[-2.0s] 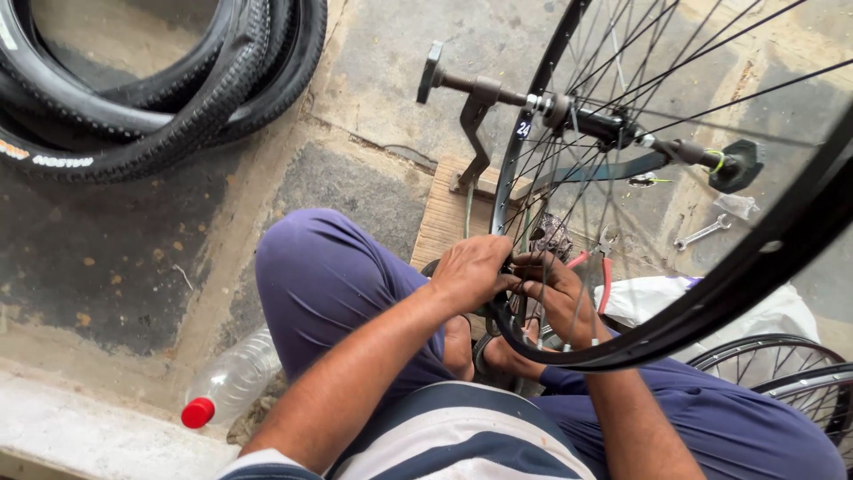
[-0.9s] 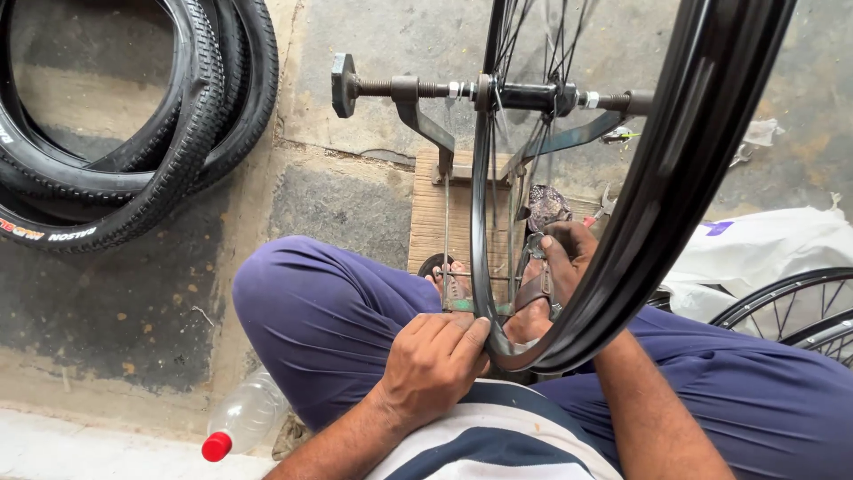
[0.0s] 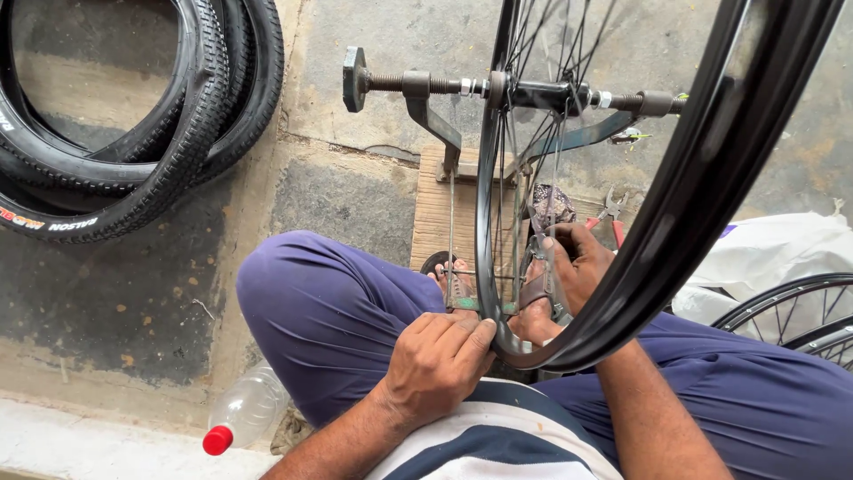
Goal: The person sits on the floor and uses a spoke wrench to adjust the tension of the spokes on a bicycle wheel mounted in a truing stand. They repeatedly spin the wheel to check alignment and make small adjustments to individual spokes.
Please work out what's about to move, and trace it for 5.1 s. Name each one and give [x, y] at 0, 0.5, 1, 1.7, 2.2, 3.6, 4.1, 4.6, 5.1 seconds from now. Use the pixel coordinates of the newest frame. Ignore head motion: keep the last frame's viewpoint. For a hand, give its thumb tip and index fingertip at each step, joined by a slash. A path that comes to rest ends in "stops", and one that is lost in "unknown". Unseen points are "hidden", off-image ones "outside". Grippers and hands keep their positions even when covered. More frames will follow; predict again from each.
black spoked bicycle wheel: [560, 99] [559, 97] [560, 99] [560, 100] [588, 81] [591, 80] [600, 75] [598, 76] [590, 74]
small round metal spoke wrench: [538, 245] [538, 245] [534, 242] [534, 246] [516, 240] [527, 245] [535, 256] [529, 255] [518, 256]
left hand: [490, 355]/[489, 320] [474, 292]/[466, 279] [482, 338]/[479, 324] [498, 367]/[497, 338] [503, 216]/[502, 210] [513, 240]/[496, 190] [519, 249]/[504, 201] [519, 251]/[503, 204] [505, 231]/[508, 212]
right hand: [548, 238]/[552, 231] [546, 238]/[551, 232] [544, 237]/[546, 231] [542, 245]/[545, 238] [512, 248]/[506, 232] [517, 248]/[514, 235] [519, 261]/[516, 247] [504, 271]/[509, 260] [513, 270]/[511, 234]

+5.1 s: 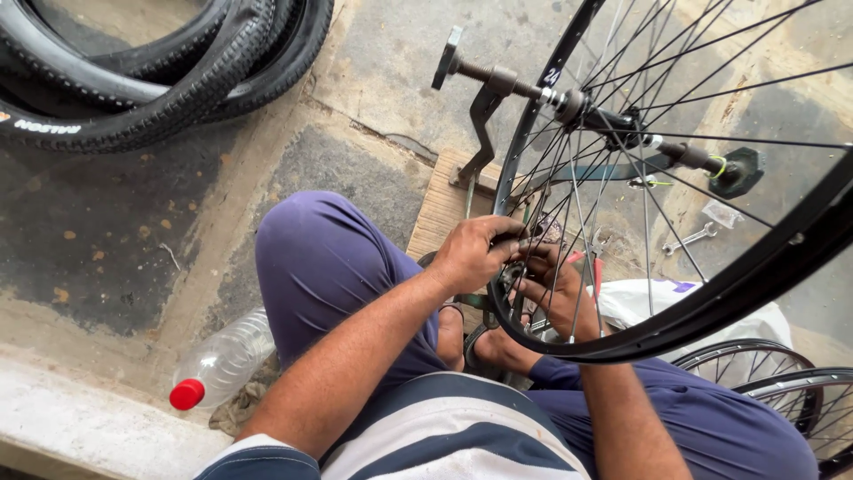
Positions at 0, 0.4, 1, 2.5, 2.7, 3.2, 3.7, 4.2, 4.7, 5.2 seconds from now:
black spoked bicycle wheel: [613, 124] [607, 126] [582, 126] [602, 140] [598, 138] [585, 145] [585, 145] [588, 146] [577, 149] [575, 148]
small round metal spoke wrench: [517, 271] [517, 257] hidden hidden hidden [498, 274] stops
left hand: [517, 244]/[521, 228] [510, 270]/[513, 247] [510, 229]/[507, 208] [488, 347]/[497, 317] [490, 346]/[499, 317] [464, 282]/[466, 270] [462, 277]/[463, 277] [600, 204]/[597, 161] [489, 306]/[487, 300] [495, 361]/[503, 324]
right hand: [514, 282]/[517, 249] [504, 281]/[505, 264] [492, 248]/[492, 237] [519, 261]/[525, 260] [506, 266]/[514, 262] [540, 264]/[543, 253] [523, 267]/[527, 260] [522, 263]/[526, 254] [518, 264]/[526, 256] [518, 269]/[526, 264]

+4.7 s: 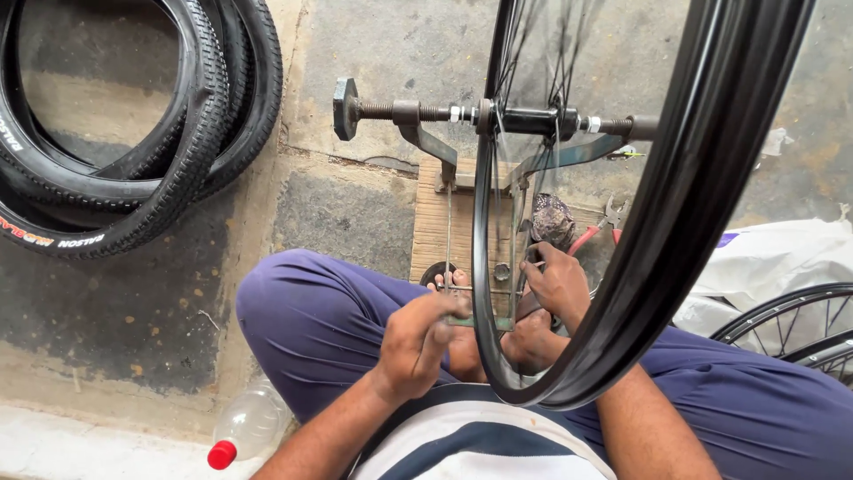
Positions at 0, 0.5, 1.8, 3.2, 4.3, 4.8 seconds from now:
black spoked bicycle wheel: [553, 123] [552, 122] [550, 121] [559, 119] [638, 93] [637, 90]
small round metal spoke wrench: [501, 272] [501, 272] hidden [541, 253] [550, 275] [535, 261]
left hand: [454, 332]/[467, 317] [486, 377]/[483, 341] [504, 403]/[492, 374] [491, 379]/[487, 351] [529, 255]/[511, 208] [531, 255]/[512, 206]
right hand: [518, 257]/[528, 246] [521, 262]/[531, 253] [501, 255]/[521, 248] [554, 251]/[545, 236] [549, 282]/[540, 254] [535, 283]/[527, 277]

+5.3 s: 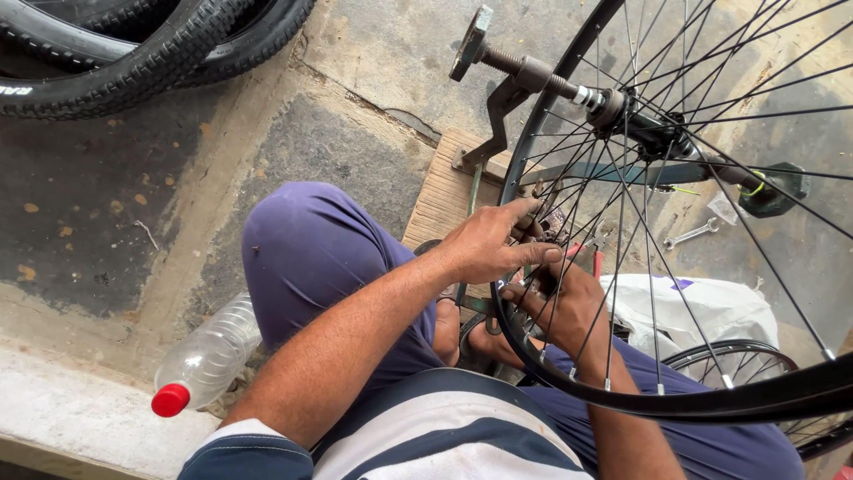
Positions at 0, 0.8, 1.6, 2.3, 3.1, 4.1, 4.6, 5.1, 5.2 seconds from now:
black spoked bicycle wheel: [650, 131] [632, 140] [621, 140] [711, 145] [657, 138] [655, 113] stops
small round metal spoke wrench: [533, 273] [525, 270] [521, 269] [530, 255] [495, 273] stops
left hand: [557, 259]/[535, 203] [537, 255]/[523, 209] [531, 262]/[514, 225] [591, 401]/[589, 347] [494, 359]/[504, 328] [472, 224]/[471, 198] unknown
right hand: [510, 292]/[538, 275] [519, 283]/[516, 264] [492, 274]/[494, 255] [525, 262]/[526, 244] [494, 265]/[503, 242] [531, 250]/[522, 248] unknown

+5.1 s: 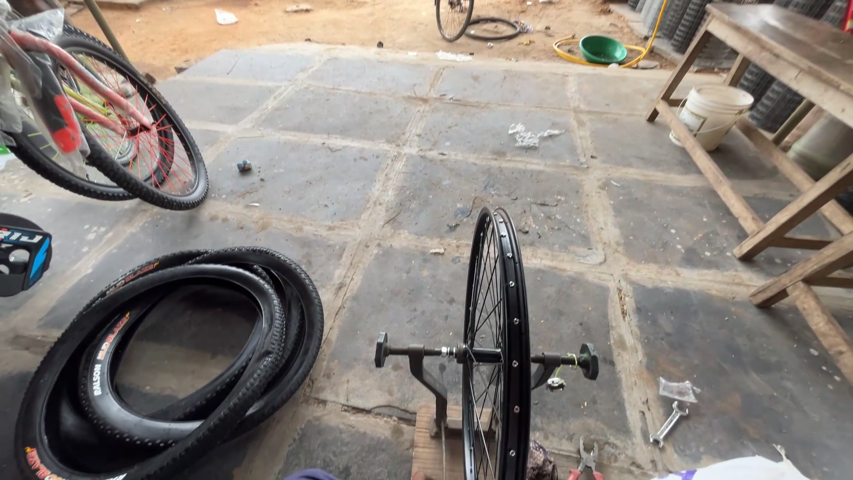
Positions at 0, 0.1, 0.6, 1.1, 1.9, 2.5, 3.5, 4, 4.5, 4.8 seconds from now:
right hand: [510, 475]/[509, 465] [511, 475]/[511, 463] [525, 369]/[526, 360] [527, 364]/[517, 358] outside outside outside/[492, 472] [546, 348]/[564, 358] [556, 353]/[576, 354] [552, 354]/[571, 357]

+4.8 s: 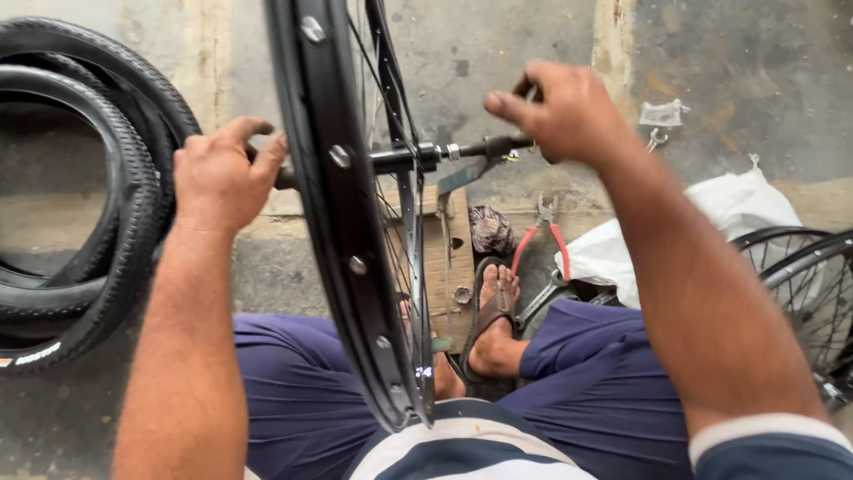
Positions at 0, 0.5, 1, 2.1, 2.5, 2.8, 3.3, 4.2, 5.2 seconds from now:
black spoked bicycle wheel: [367, 163] [367, 163] [367, 163] [367, 163] [367, 163] [367, 163] [370, 155] [365, 135] hidden
truing stand screw knob with yellow-green tie: [546, 127] [535, 128] [550, 128] [553, 132] [555, 127] [551, 127] [541, 121] [536, 107] [568, 141]
left hand: [298, 128]/[272, 118] [301, 130]/[277, 127] [303, 128]/[280, 128] [302, 131]/[275, 132] [300, 136]/[278, 134] [302, 114]/[273, 108] [364, 52]/[375, 47] [369, 24]/outside outside
right hand: [499, 103]/[528, 101] [477, 112]/[515, 87] [495, 106]/[521, 76] [501, 101]/[520, 96] [522, 92]/[531, 97] [538, 113]/[537, 108] [547, 121]/[532, 109] [547, 99]/[531, 83] [598, 238]/[637, 104]

